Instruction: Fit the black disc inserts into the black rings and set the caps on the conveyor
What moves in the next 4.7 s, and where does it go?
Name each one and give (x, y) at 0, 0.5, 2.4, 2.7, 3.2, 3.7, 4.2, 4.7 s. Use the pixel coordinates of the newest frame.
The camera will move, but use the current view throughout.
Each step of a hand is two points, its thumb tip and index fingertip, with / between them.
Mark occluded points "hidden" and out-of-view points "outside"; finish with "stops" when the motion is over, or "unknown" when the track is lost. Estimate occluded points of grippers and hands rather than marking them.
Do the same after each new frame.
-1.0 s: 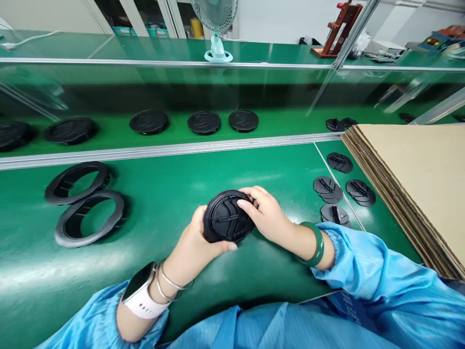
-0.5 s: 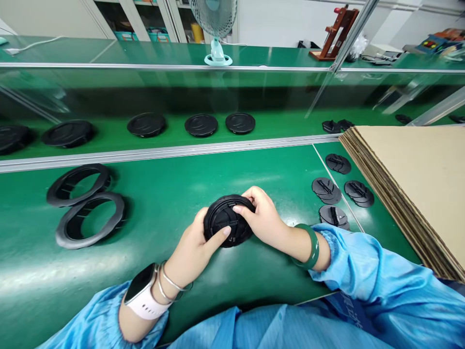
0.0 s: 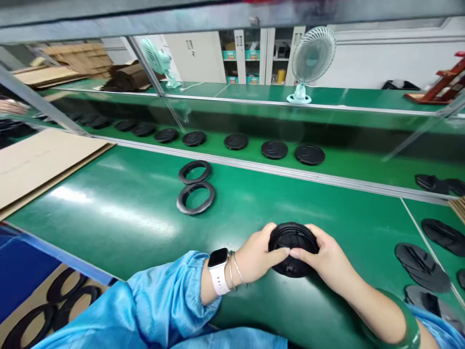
black round cap: (294, 249) (313, 232) (368, 167) stops
black plastic ring: (196, 198) (201, 191) (301, 254) (302, 248) stops
black disc insert: (422, 267) (422, 267) (418, 258) (351, 240) (347, 228) (305, 251) stops
left hand: (293, 250)/(286, 239) (225, 192)/(214, 175) (310, 278)/(298, 261) (309, 275)/(292, 248) (307, 278)/(296, 260) (304, 276)/(291, 243) (307, 276)/(292, 243) (307, 276)/(292, 248)
right hand: (290, 249)/(293, 233) (317, 221)/(308, 214) (419, 250)/(422, 249) (353, 242)/(348, 237) (345, 227)/(347, 226) (315, 258)/(308, 256) stops

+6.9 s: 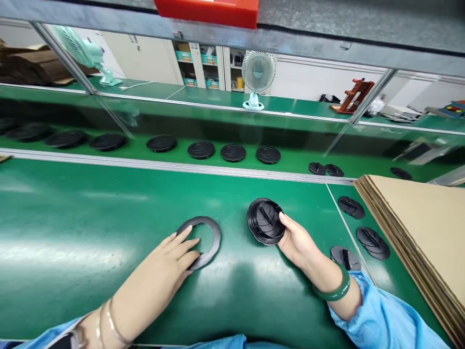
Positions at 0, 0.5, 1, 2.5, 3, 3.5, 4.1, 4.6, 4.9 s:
black plastic ring: (266, 221) (295, 174) (287, 157) stops
black plastic ring: (198, 242) (263, 255) (259, 248) (243, 224) (253, 235) stops
black disc insert: (267, 220) (295, 174) (287, 156) stops
black disc insert: (318, 169) (318, 169) (313, 163) (273, 217) (263, 232) (257, 234) stops
left hand: (190, 269)/(202, 259) (255, 252)/(258, 257) (247, 250)/(254, 246) (250, 242)/(246, 221) (252, 256)/(245, 240) stops
right hand: (278, 213)/(271, 210) (298, 171)/(296, 165) (308, 161)/(309, 160) (273, 218)/(272, 215) (267, 234)/(264, 232) (260, 239)/(257, 239) stops

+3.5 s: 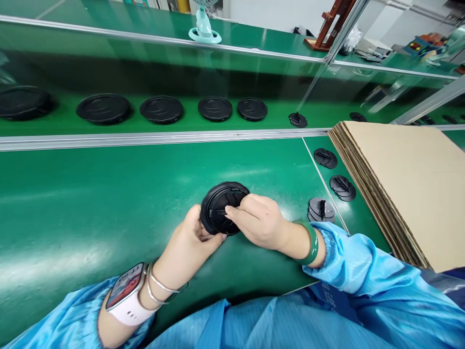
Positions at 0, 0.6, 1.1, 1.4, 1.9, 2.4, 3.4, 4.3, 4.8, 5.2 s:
black plastic ring: (226, 208) (226, 210) (226, 211) (227, 211) (226, 212) (223, 208) (224, 219) (259, 104) stops
black disc insert: (227, 210) (227, 211) (228, 212) (228, 213) (228, 213) (224, 208) (224, 220) (259, 104) stops
black disc insert: (298, 120) (298, 120) (298, 120) (298, 120) (298, 120) (298, 120) (298, 120) hidden hidden (281, 119)
left hand: (229, 234)/(214, 215) (227, 233)/(215, 215) (227, 235)/(216, 215) (226, 235)/(218, 215) (226, 235)/(217, 214) (228, 232)/(214, 206) (219, 217)/(219, 208) unknown
right hand: (233, 214)/(229, 214) (230, 216)/(229, 213) (232, 216)/(230, 212) (232, 218)/(230, 216) (234, 216)/(224, 202) (241, 205)/(234, 184) (223, 225)/(227, 202) (261, 114)/(260, 99) unknown

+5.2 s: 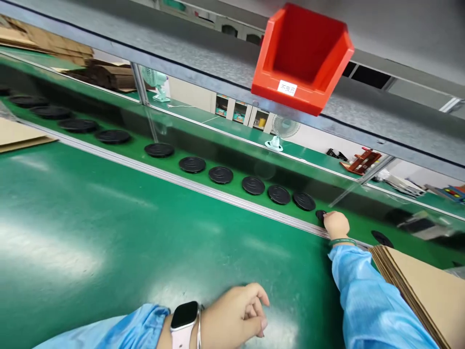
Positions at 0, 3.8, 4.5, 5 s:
black disc insert: (323, 217) hidden hidden (266, 274)

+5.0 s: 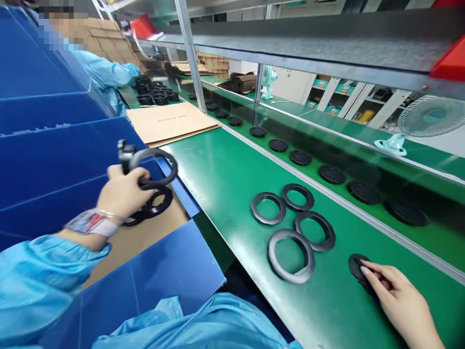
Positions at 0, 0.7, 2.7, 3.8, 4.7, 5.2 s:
black disc insert: (361, 269) hidden (363, 267) (354, 265) (374, 275) (377, 278)
black plastic ring: (154, 168) (243, 196) stops
black plastic ring: hidden hidden (136, 179) (333, 191) stops
black plastic ring: hidden hidden hidden (351, 231) (358, 239) (358, 239)
black plastic ring: hidden hidden (145, 204) (305, 252) (305, 252) (311, 259)
left hand: (155, 191)/(151, 179) (228, 184)/(230, 163) (140, 191)/(136, 193) (308, 231)/(322, 222) (320, 240)/(326, 234) (335, 248)/(329, 245)

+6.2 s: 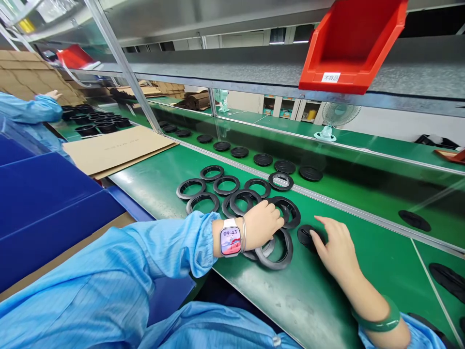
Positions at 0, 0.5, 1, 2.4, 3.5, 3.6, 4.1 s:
black disc insert: (311, 238) (315, 235) (327, 243) (339, 239) (314, 240) stops
black plastic ring: (285, 211) (285, 211) (285, 211) (331, 234) (317, 236) stops
black plastic ring: (274, 248) (285, 249) (283, 246) (302, 252) stops
left hand: (274, 237)/(277, 224) (279, 285)/(288, 275) (297, 236)/(286, 228) (318, 259)/(309, 248) (307, 259)/(299, 236) (307, 259)/(299, 238) (304, 260)/(297, 240)
right hand: (312, 231)/(314, 221) (318, 235)/(315, 231) (326, 242)/(324, 235) (332, 241)/(330, 242) (321, 245)/(316, 245) stops

